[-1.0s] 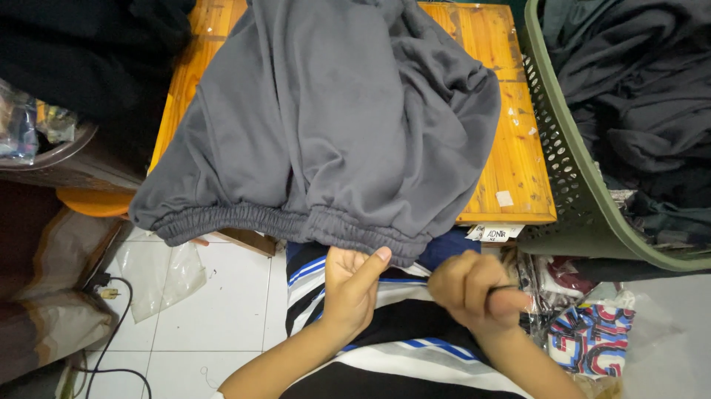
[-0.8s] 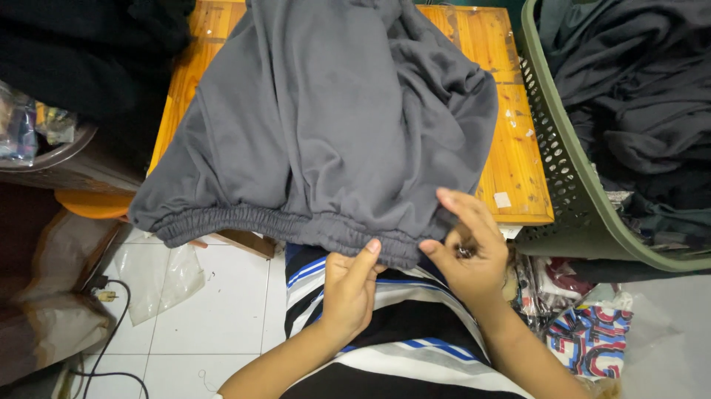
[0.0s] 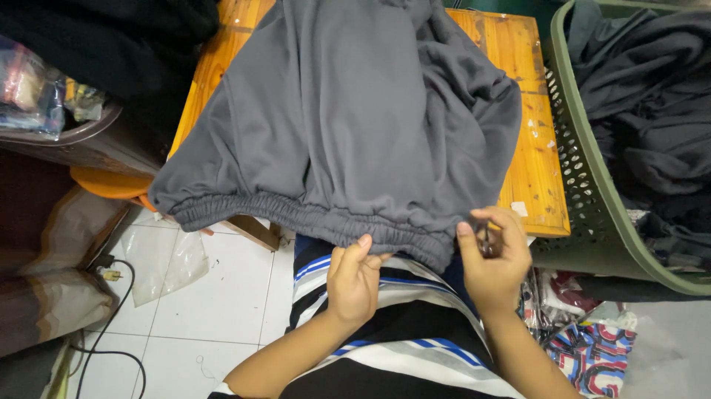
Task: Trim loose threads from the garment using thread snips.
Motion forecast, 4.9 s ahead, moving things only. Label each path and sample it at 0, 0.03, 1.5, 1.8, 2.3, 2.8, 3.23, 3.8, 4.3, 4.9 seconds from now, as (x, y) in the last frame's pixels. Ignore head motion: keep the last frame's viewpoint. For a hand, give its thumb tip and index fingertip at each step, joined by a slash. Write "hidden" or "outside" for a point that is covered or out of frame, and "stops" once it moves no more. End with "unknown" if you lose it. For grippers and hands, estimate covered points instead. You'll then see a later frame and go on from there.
gray pants with elastic waistband: (350, 131) (351, 131) (355, 138) stops
black thread snips: (485, 239) (491, 245) (502, 238) (485, 270) (446, 250) (432, 254) (438, 259) (444, 262) stops
left hand: (366, 245)/(378, 251) (368, 244)/(376, 258) (396, 254)/(374, 276) (405, 249)/(369, 282) (402, 252)/(362, 282) (400, 249)/(374, 280) (399, 249)/(401, 259) (398, 249)/(407, 252) (400, 249)/(370, 284) (400, 248)/(377, 279)
right hand: (463, 222)/(471, 220) (465, 225)/(474, 223) (475, 242)/(478, 250) (445, 272)/(449, 250) (432, 239)/(430, 252) (425, 264)/(433, 242) (419, 254)/(430, 242) (420, 256)/(431, 245) (419, 249)/(429, 244) (420, 248)/(431, 246)

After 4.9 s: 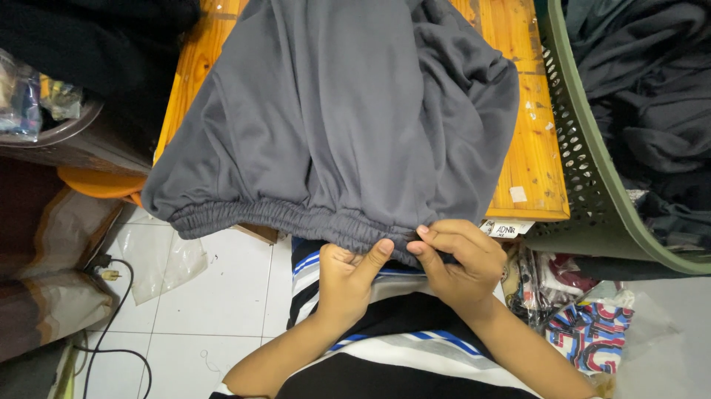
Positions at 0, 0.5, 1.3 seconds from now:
black thread snips: (435, 252) (435, 253) (421, 293)
right hand: (409, 240)/(421, 238) (407, 240)/(418, 236) (387, 272)/(398, 247)

